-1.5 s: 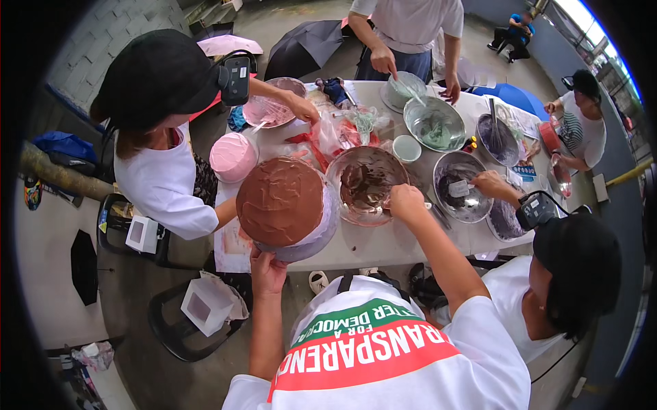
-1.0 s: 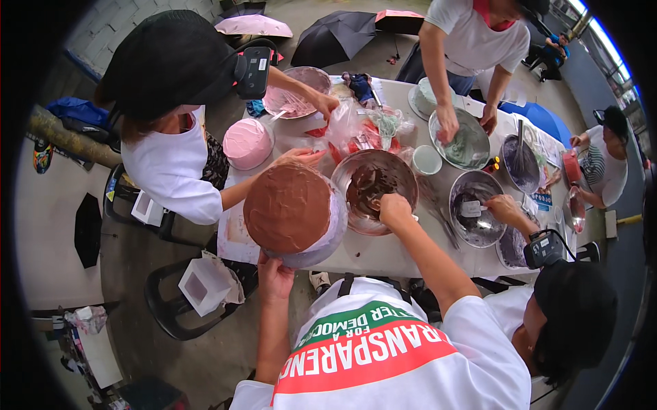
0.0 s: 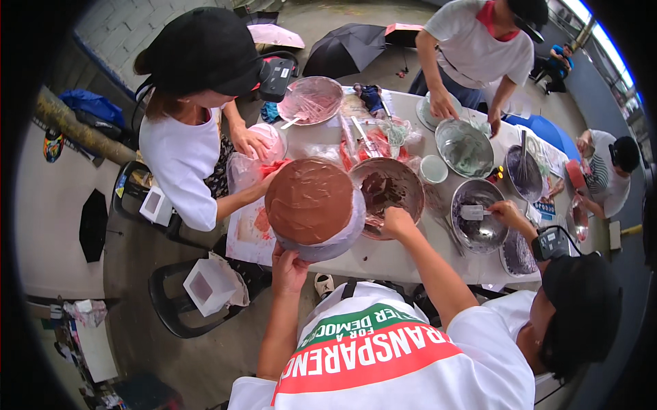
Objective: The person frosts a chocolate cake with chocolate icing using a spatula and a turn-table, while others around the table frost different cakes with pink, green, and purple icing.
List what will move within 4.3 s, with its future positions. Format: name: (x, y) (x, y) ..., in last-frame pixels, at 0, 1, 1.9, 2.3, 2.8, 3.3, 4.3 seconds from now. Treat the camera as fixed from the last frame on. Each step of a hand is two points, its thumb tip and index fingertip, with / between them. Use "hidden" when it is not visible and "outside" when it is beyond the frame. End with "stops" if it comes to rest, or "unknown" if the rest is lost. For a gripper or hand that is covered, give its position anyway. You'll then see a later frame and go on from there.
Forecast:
chocolate-frosted cake on round board: (314, 208) (295, 246) (290, 236) (297, 192) (322, 168) (329, 167) (320, 185)
chocolate-coated spatula: (380, 223) (382, 208) (374, 197) (385, 203) (401, 187) (368, 193) (393, 195)
left hand: (295, 252)/(291, 229) (290, 291)/(278, 267) (285, 280)/(274, 259) (282, 231)/(279, 209) (298, 202)/(306, 187) (312, 201)/(315, 187) (292, 221)/(297, 208)
right hand: (389, 225)/(390, 221) (385, 213)/(386, 209) (376, 201)/(375, 196) (386, 210)/(386, 204) (414, 203)/(411, 195) (378, 228)/(376, 215) (423, 206)/(415, 192)

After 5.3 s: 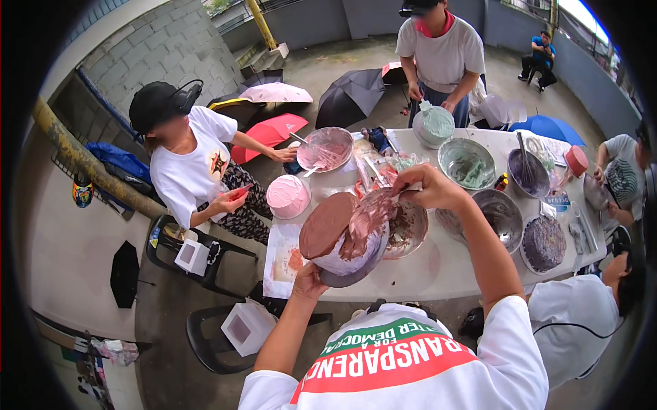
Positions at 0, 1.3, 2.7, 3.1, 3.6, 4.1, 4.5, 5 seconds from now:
chocolate-frosted cake on round board: (343, 238) (339, 235) (336, 220) (335, 221) (334, 222) (330, 223) (329, 229) (329, 231)
chocolate-coated spatula: (388, 201) (396, 193) (399, 188) (397, 185) (385, 187) (400, 191) (401, 188) (404, 181)
left hand: (320, 263)/(328, 243) (314, 254)/(318, 230) (313, 252)/(320, 233) (312, 254)/(319, 233) (311, 254)/(318, 234) (310, 253)/(315, 230) (304, 250)/(314, 231) (301, 254)/(311, 233)
right hand: (408, 199)/(397, 192) (409, 198)/(401, 191) (419, 191)/(415, 182) (418, 184)/(414, 176) (404, 186)/(399, 179) (418, 192)/(411, 184) (418, 187)/(411, 181) (422, 180)/(416, 175)

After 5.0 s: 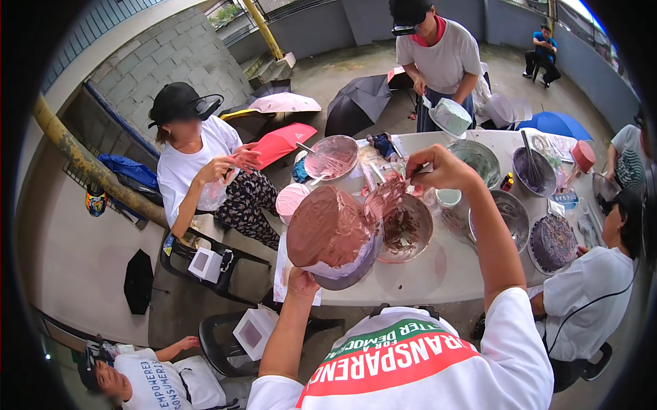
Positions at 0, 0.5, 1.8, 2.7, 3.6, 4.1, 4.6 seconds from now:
chocolate-frosted cake on round board: (333, 237) (335, 236) (337, 231) (339, 228) (344, 228) (338, 224) (316, 228)
chocolate-coated spatula: (400, 186) (391, 195) (391, 179) (399, 161) (397, 172) (407, 171) (422, 219)
left hand: (305, 259)/(316, 239) (306, 255)/(315, 235) (306, 252)/(317, 233) (316, 251)/(323, 232) (317, 251)/(325, 234) (315, 254)/(322, 233) (301, 261)/(306, 243)
right hand: (418, 183)/(412, 179) (411, 184)/(404, 179) (401, 169)/(398, 167) (412, 154)/(410, 150) (408, 164)/(404, 161) (421, 164)/(416, 159) (434, 221)/(431, 217)

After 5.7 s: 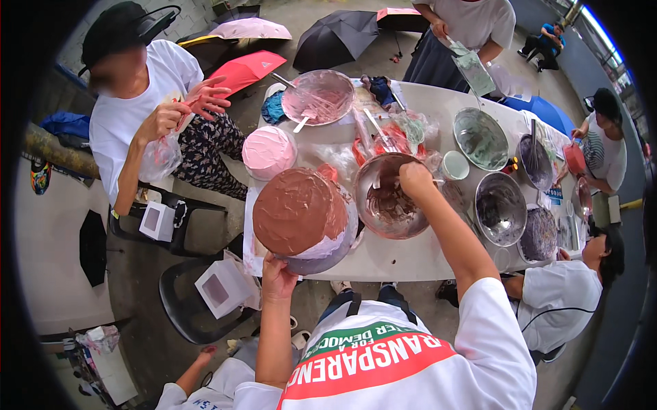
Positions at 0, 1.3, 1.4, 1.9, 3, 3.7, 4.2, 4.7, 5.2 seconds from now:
chocolate-frosted cake on round board: (304, 218) (301, 239) (299, 240) (297, 228) (342, 201) (364, 193) (374, 190) (379, 185) (381, 185)
chocolate-coated spatula: (407, 183) (395, 205) (397, 207) (376, 209) (420, 214) (424, 220) (441, 213) (450, 208) (457, 200)
left hand: (285, 263)/(282, 233) (298, 286)/(291, 265) (297, 286)/(291, 265) (290, 273)/(285, 254) (328, 235)/(331, 226) (342, 224)/(349, 214) (353, 222)/(360, 213) (358, 220)/(362, 210) (364, 220)/(364, 210)
right hand: (405, 174)/(406, 175) (397, 208)/(399, 206) (398, 209)/(401, 206) (380, 213)/(377, 208) (428, 226)/(422, 215) (448, 235)/(438, 222) (465, 230)/(458, 216) (469, 222)/(466, 214) (473, 214)/(472, 207)

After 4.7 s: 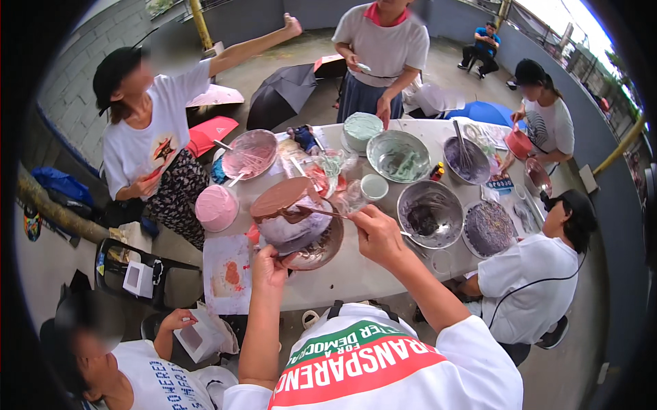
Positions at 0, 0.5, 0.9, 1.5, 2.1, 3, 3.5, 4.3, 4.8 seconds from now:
chocolate-frosted cake on round board: (291, 214) (295, 215) (297, 214) (279, 206) (283, 205) (320, 203) (326, 202) (336, 190) (327, 187)
chocolate-coated spatula: (338, 215) (348, 208) (352, 206) (331, 205) (324, 203) (366, 202) (388, 200) (401, 185) (397, 177)
left hand: (276, 246)/(281, 238) (283, 246)/(284, 238) (281, 243)/(284, 235) (266, 240)/(265, 224) (267, 239)/(266, 221) (301, 234)/(307, 223) (308, 233)/(317, 225) (319, 220)/(323, 209) (313, 218)/(319, 212)
right hand: (363, 224)/(354, 217) (371, 218)/(365, 211) (371, 217)/(366, 211) (352, 208)/(346, 200) (346, 200)/(337, 194) (386, 202)/(383, 195) (404, 202)/(403, 197) (415, 186)/(415, 180) (411, 178)/(412, 173)

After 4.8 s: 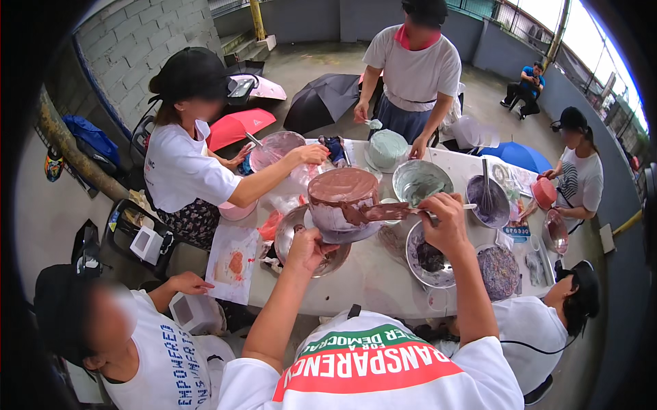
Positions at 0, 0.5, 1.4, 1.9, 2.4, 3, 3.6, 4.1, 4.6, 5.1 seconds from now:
chocolate-coated spatula: (410, 210) (392, 215) (398, 208) (411, 202) (408, 197) (386, 206) (402, 202) (413, 206) (405, 187) (386, 184)
left hand: (323, 230)/(330, 226) (321, 230)/(327, 219) (315, 231)/(321, 219) (314, 233)/(319, 216) (316, 232)/(313, 210) (319, 233)/(317, 211) (318, 236)/(314, 214) (313, 235)/(314, 217) (311, 234)/(312, 216) (312, 232)/(317, 219)
right hand: (423, 213)/(424, 209) (411, 213)/(411, 211) (417, 207)/(418, 202) (423, 204)/(425, 200) (420, 199)/(421, 196) (404, 206)/(405, 202) (415, 204)/(416, 201) (424, 209)/(428, 206) (415, 187)/(420, 186) (399, 181)/(402, 180)

